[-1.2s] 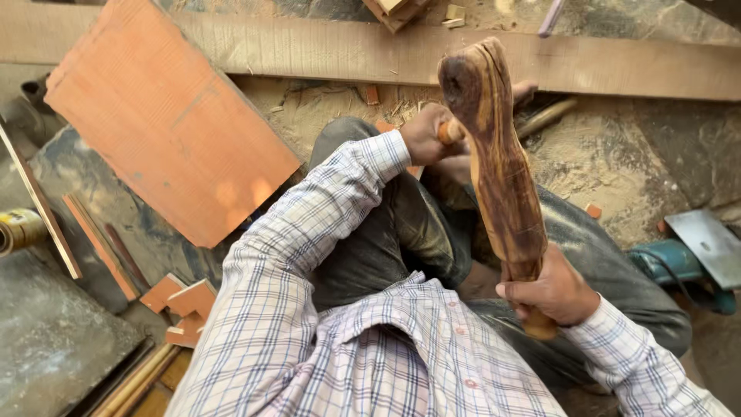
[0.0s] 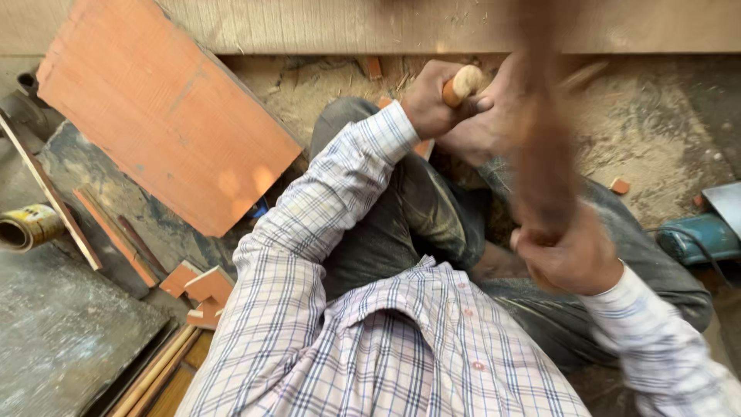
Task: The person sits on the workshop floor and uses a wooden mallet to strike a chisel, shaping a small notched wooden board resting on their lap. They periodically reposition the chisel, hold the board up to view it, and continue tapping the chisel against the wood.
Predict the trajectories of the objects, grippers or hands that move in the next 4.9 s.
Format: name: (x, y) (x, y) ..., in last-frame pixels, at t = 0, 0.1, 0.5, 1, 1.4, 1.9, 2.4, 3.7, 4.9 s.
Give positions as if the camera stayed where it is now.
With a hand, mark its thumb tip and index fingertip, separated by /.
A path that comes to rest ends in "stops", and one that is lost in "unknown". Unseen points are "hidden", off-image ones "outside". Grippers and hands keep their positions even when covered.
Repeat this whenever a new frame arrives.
wooden mallet: (542, 133) (517, 143) (492, 169) (624, 146) (570, 142) (581, 143) (582, 136) (569, 142) (564, 150)
wooden-handled chisel: (456, 90) (457, 96) (449, 88) (441, 78) (449, 95) (441, 81) (440, 84) (452, 80) (438, 81)
left hand: (494, 104)/(481, 101) (493, 108)/(480, 102) (474, 115)/(482, 104) (477, 106)/(449, 101) (477, 117)/(461, 103) (477, 100)/(456, 92) (476, 108)/(454, 101) (484, 106)/(479, 96) (474, 103)/(466, 93)
right hand: (514, 236)/(530, 248) (519, 253)/(533, 256) (503, 267)/(505, 252) (529, 267)/(536, 272) (526, 263)/(535, 261) (526, 275)/(533, 272) (509, 267)/(518, 268) (502, 272)/(513, 278) (500, 255)/(510, 246)

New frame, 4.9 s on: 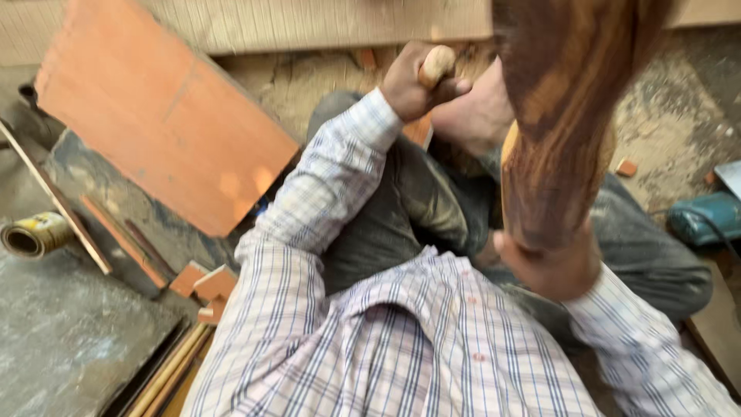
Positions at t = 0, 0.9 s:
wooden mallet: (562, 133) (530, 153)
wooden-handled chisel: (432, 70) (380, 64)
left hand: (469, 90)/(460, 80) (401, 51)/(375, 57)
right hand: (501, 242)/(510, 233) (505, 73)/(503, 74)

